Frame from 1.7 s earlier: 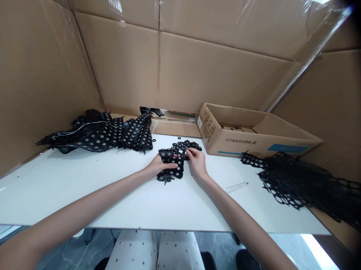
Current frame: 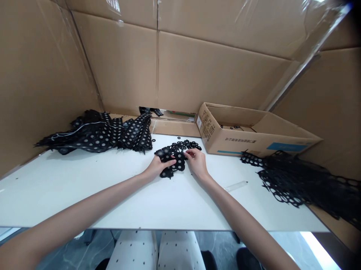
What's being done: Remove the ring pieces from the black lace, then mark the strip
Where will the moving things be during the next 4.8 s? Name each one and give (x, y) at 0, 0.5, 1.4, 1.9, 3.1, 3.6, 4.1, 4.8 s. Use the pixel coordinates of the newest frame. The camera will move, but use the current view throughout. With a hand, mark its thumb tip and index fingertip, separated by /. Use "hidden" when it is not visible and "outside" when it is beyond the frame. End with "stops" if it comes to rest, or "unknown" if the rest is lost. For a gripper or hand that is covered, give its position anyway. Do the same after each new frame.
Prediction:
right hand: (185, 153)/(184, 153) (178, 158)/(174, 153) (196, 145)/(193, 151) (180, 160)/(176, 157) (203, 144)/(197, 150) (185, 153)/(182, 147) (178, 158)/(176, 150) (185, 151)/(183, 158)

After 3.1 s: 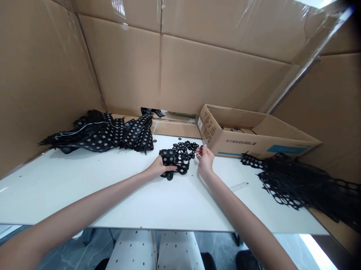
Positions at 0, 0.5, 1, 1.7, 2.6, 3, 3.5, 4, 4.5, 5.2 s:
black perforated lace strip: (174, 163) (170, 157) (169, 159) (170, 160) (167, 158) (167, 159) (166, 160) (167, 158) (169, 158) (169, 160)
left hand: (178, 168)/(176, 162) (175, 159)/(172, 156) (177, 164)/(175, 159) (177, 166)/(174, 160) (174, 158)/(172, 155) (176, 163)/(174, 155) (175, 163)/(173, 156) (176, 162)/(172, 156) (179, 162)/(176, 156) (180, 165)/(175, 160)
right hand: (203, 145)/(197, 151) (186, 154)/(183, 148) (179, 159)/(177, 151) (186, 151)/(184, 159) (180, 161)/(176, 155) (178, 161)/(174, 157) (176, 163)/(175, 161) (177, 158)/(174, 161) (187, 150)/(183, 155) (194, 149)/(190, 149)

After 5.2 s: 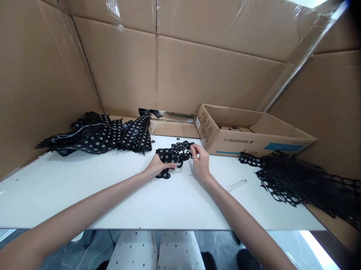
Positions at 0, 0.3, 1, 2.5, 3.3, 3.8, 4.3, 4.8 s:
right hand: (192, 149)/(189, 149) (176, 161)/(171, 159) (179, 157)/(178, 165) (175, 158)/(175, 163) (175, 163)/(174, 162) (175, 168)/(177, 165) (177, 163)/(174, 164) (202, 144)/(197, 150)

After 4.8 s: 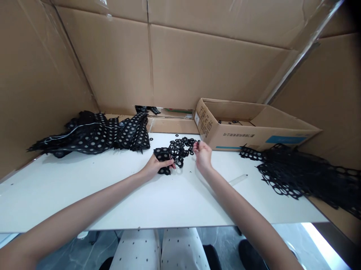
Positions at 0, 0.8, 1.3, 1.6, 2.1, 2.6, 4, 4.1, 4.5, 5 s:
black perforated lace strip: (168, 159) (174, 167) (174, 161) (169, 130) (155, 99) (159, 183) (158, 193) (160, 189) (161, 184) (160, 186)
left hand: (175, 161)/(173, 164) (177, 187)/(186, 168) (170, 151)/(171, 146) (163, 113)/(164, 112) (144, 59)/(151, 62) (176, 159)/(180, 154) (179, 164)/(179, 164) (178, 159)/(178, 160) (177, 157)/(176, 160) (175, 153)/(176, 157)
right hand: (200, 140)/(195, 146) (176, 160)/(173, 149) (182, 160)/(178, 146) (196, 143)/(190, 142) (161, 188)/(147, 186) (178, 146)/(176, 149) (180, 154)/(179, 164) (183, 148)/(182, 158) (196, 142)/(190, 152) (189, 146)/(187, 141)

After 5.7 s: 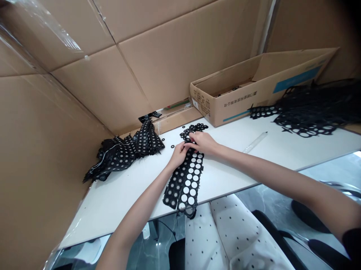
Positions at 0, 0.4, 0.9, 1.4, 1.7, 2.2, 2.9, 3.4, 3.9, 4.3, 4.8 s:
left hand: (190, 144)/(192, 147) (194, 149)/(196, 153) (192, 144)/(192, 148) (195, 148)/(199, 151) (196, 148)/(199, 151) (195, 149)/(195, 144) (195, 151)/(196, 150) (197, 152)/(198, 152) (194, 148)/(193, 148) (193, 146)/(194, 145) (195, 149)/(194, 147)
right hand: (186, 144)/(192, 142) (191, 134)/(199, 141) (188, 143)/(193, 141) (187, 147)/(195, 149) (189, 138)/(197, 149) (195, 135)/(197, 135) (185, 148)/(192, 147) (198, 124)/(200, 136) (199, 126)/(198, 124) (187, 145)/(197, 147) (205, 118)/(205, 130)

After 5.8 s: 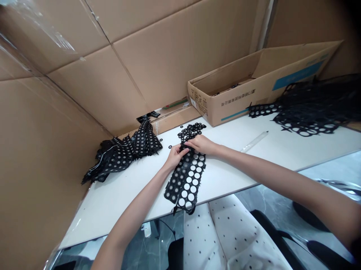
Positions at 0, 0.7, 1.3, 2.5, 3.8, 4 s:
left hand: (190, 149)/(190, 147) (190, 149)/(191, 148) (191, 148)/(193, 150) (197, 155)/(197, 156) stops
right hand: (185, 143)/(191, 149) (197, 124)/(197, 136) (187, 134)/(189, 135) (194, 129)/(191, 130) (196, 126)/(200, 129) (195, 128)/(198, 129)

